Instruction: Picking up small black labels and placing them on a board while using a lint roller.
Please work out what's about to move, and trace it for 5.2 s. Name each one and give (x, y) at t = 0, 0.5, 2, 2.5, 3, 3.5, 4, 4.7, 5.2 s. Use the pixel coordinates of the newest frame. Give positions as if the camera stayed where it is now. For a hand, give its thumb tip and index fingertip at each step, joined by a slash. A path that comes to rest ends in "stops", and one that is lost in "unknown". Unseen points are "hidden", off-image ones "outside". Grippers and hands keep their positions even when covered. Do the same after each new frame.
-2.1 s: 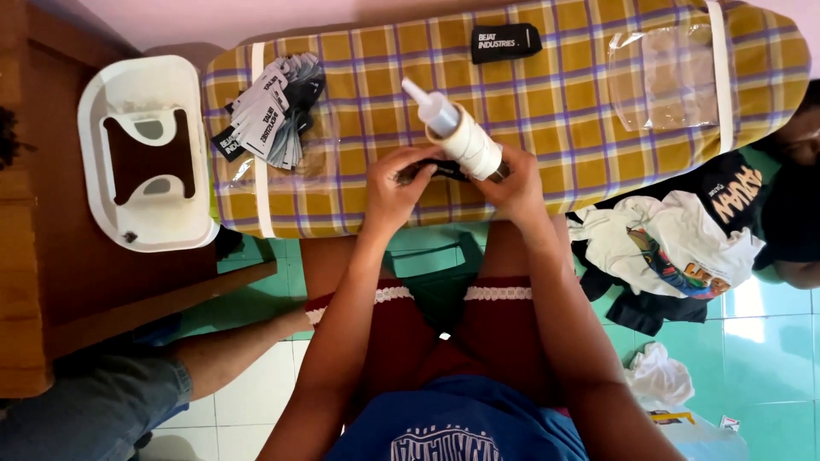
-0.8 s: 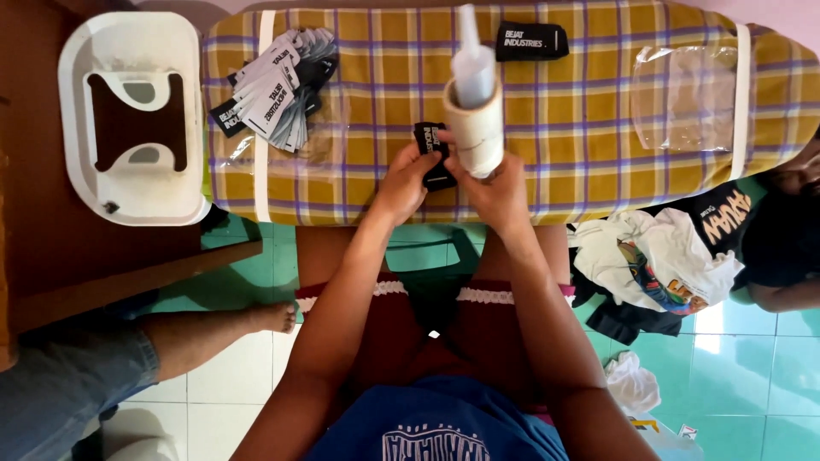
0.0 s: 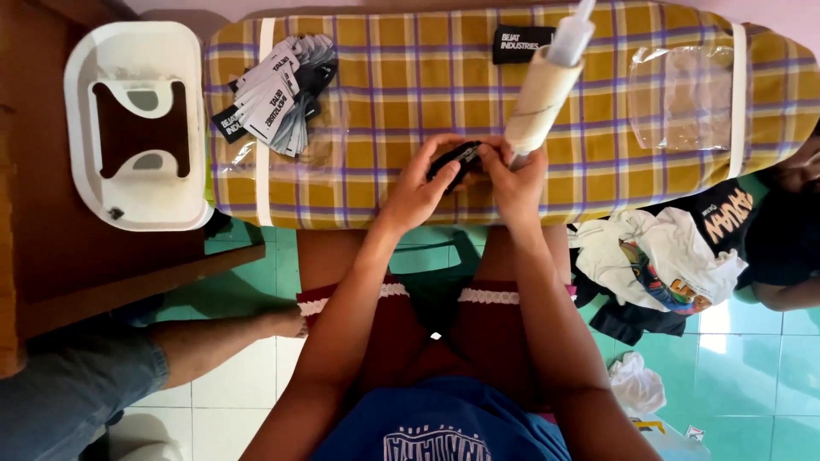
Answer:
lint roller with cream roll: (542, 102) (532, 108) (500, 99) (513, 117) (443, 153) (446, 154) (473, 141) (453, 159) (492, 141)
small stack of black labels: (454, 163) (454, 155) (440, 172) (441, 169) (426, 172) (430, 173) (441, 169) (428, 173) (441, 167)
left hand: (461, 168)/(466, 140) (442, 163)/(458, 134) (440, 182)/(435, 173) (431, 180)/(432, 176) stops
right hand: (484, 145)/(505, 165) (482, 142)/(478, 134) (468, 150)/(482, 147) (516, 177)/(511, 173) (464, 219)/(487, 193) (465, 210)/(459, 203) (489, 201)/(478, 194) (476, 215)/(463, 204) (510, 201)/(492, 189)

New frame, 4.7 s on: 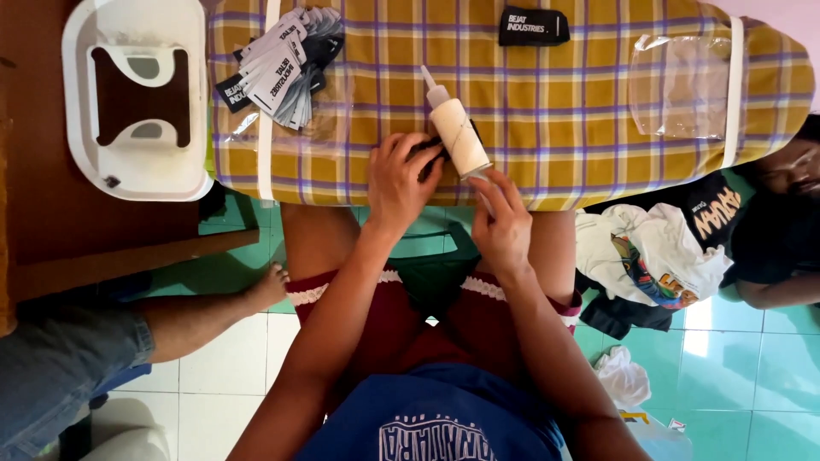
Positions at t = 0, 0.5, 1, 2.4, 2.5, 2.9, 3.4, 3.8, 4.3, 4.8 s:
lint roller with cream roll: (460, 137) (499, 119) (505, 117) (484, 127) (472, 132) (480, 133) (452, 147) (473, 141) (448, 151) (504, 131)
small stack of black labels: (434, 150) (447, 145) (449, 145) (447, 146) (443, 148) (442, 148) (432, 155) (441, 152) (465, 140) (449, 146)
left hand: (440, 156)/(439, 152) (438, 156)/(439, 152) (438, 156)/(438, 151) (443, 163)/(430, 153) (446, 184)/(435, 161) (422, 198)/(431, 166) stops
right hand: (481, 194)/(468, 181) (515, 180)/(498, 168) (514, 170)/(509, 163) (496, 194)/(493, 184) (487, 199)/(482, 188) (490, 199)/(487, 182) (467, 216)/(459, 200) (481, 207)/(474, 187) (462, 217)/(454, 198) (503, 201)/(501, 177)

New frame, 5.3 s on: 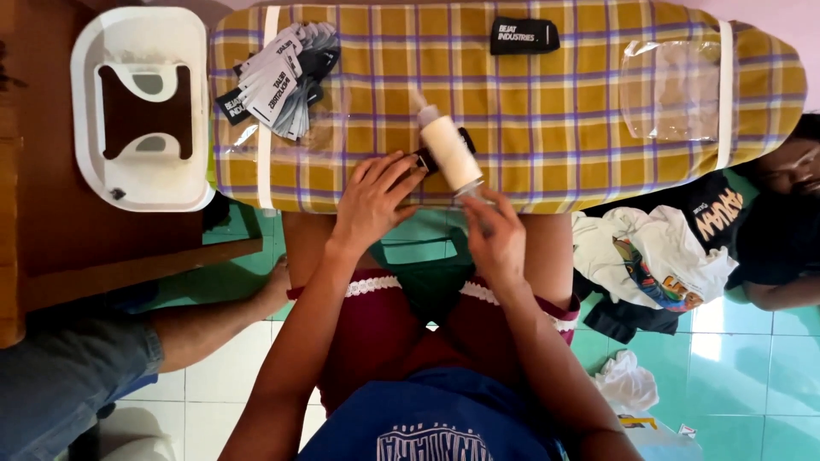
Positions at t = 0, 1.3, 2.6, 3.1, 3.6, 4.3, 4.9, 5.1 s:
lint roller with cream roll: (451, 154) (425, 155) (498, 125) (439, 150) (480, 127) (440, 159) (458, 143) (436, 156)
small stack of black labels: (425, 160) (455, 147) (444, 152) (459, 144) (442, 152) (458, 143) (430, 159) (457, 144)
right hand: (465, 210)/(463, 198) (452, 226)/(440, 212) (506, 203)/(499, 186) (462, 216)/(449, 201) (498, 200)/(489, 183) (471, 218)/(459, 207) (484, 213)/(473, 202) (467, 225)/(450, 211)

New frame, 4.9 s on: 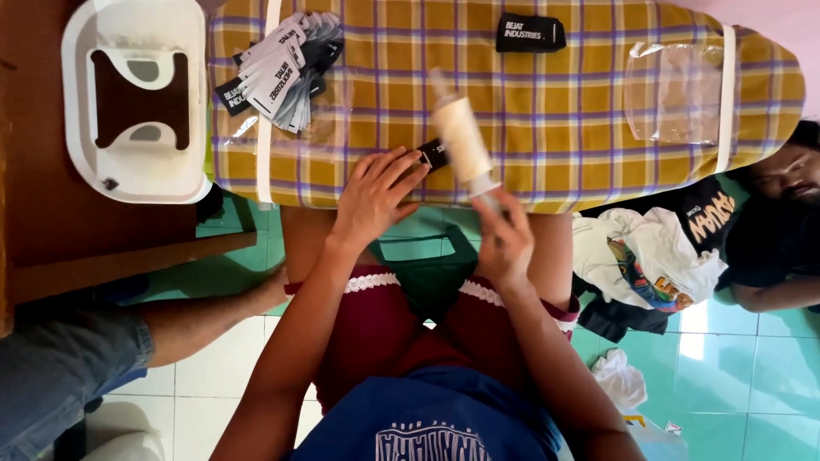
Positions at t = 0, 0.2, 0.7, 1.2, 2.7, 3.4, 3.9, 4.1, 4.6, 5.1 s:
lint roller with cream roll: (463, 140) (440, 152) (487, 131) (455, 139) (438, 147) (475, 131) (498, 121) (488, 124) (464, 134) (487, 125)
small stack of black labels: (434, 155) (462, 141) (446, 147) (431, 154) (461, 140) (443, 149) (450, 146) (447, 147) (437, 153) (447, 147)
right hand: (487, 211)/(476, 200) (470, 222)/(453, 208) (499, 207)/(490, 191) (478, 218)/(466, 204) (449, 222)/(444, 197) (492, 201)/(489, 175) (511, 186)/(508, 161) (502, 191)/(498, 168) (484, 197)/(462, 188) (504, 191)/(488, 165)

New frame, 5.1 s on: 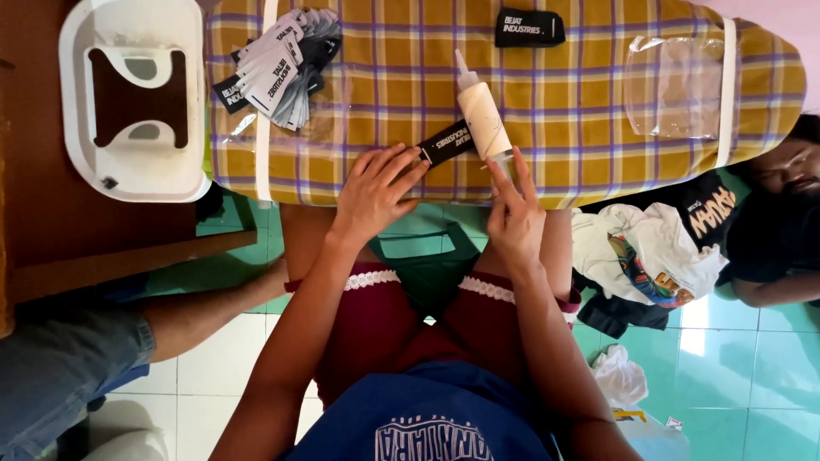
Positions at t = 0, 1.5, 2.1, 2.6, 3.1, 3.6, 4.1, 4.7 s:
lint roller with cream roll: (486, 122) (493, 128) (469, 130) (493, 117) (506, 112) (511, 111) (514, 112) (545, 100)
small stack of black labels: (446, 143) (446, 144) (440, 147) (448, 143) (448, 143) (462, 141) (478, 133) (465, 142)
left hand: (422, 193)/(428, 164) (421, 197)/(426, 166) (422, 196)/(428, 164) (419, 197)/(428, 165) (432, 209)/(427, 167) (478, 157)/(470, 120) (480, 141)/(487, 121) (454, 139)/(472, 137)
right hand: (503, 187)/(487, 162) (493, 188)/(523, 170) (480, 184)/(507, 176) (502, 175)/(528, 167) (519, 169)/(537, 161) (526, 167)/(542, 160) (532, 166)/(548, 158) (574, 164)/(569, 157)

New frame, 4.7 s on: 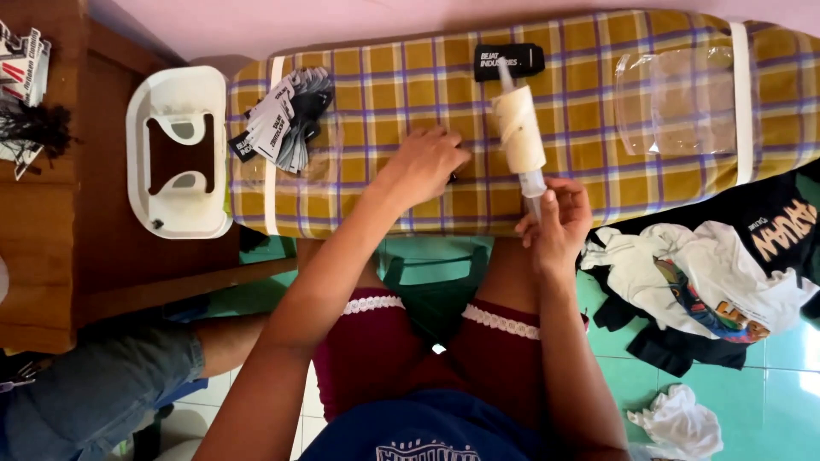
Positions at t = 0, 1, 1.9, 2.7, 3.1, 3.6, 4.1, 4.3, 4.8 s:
lint roller with cream roll: (519, 131) (551, 139) (548, 115) (487, 101) (536, 96) (529, 103) (509, 107) (509, 103) (506, 111)
small stack of black labels: (451, 174) (439, 67) (445, 64) stops
gray printed label: hidden hidden hidden hidden hidden hidden (262, 173) (277, 152) (442, 163)
left hand: (440, 172)/(457, 169) (424, 50)/(425, 44) (459, 64)/(427, 24) (343, 78)/(341, 75) (302, 139)/(247, 112) (287, 150)/(291, 138) (267, 145)/(263, 140) (285, 139)/(284, 133) (469, 194)/(436, 138)
right hand: (553, 191)/(552, 184) (564, 184)/(561, 186) (546, 160)/(537, 156) (528, 145)/(525, 147) (551, 160)/(551, 164) (547, 160)/(546, 158) (538, 159)/(535, 159) stops

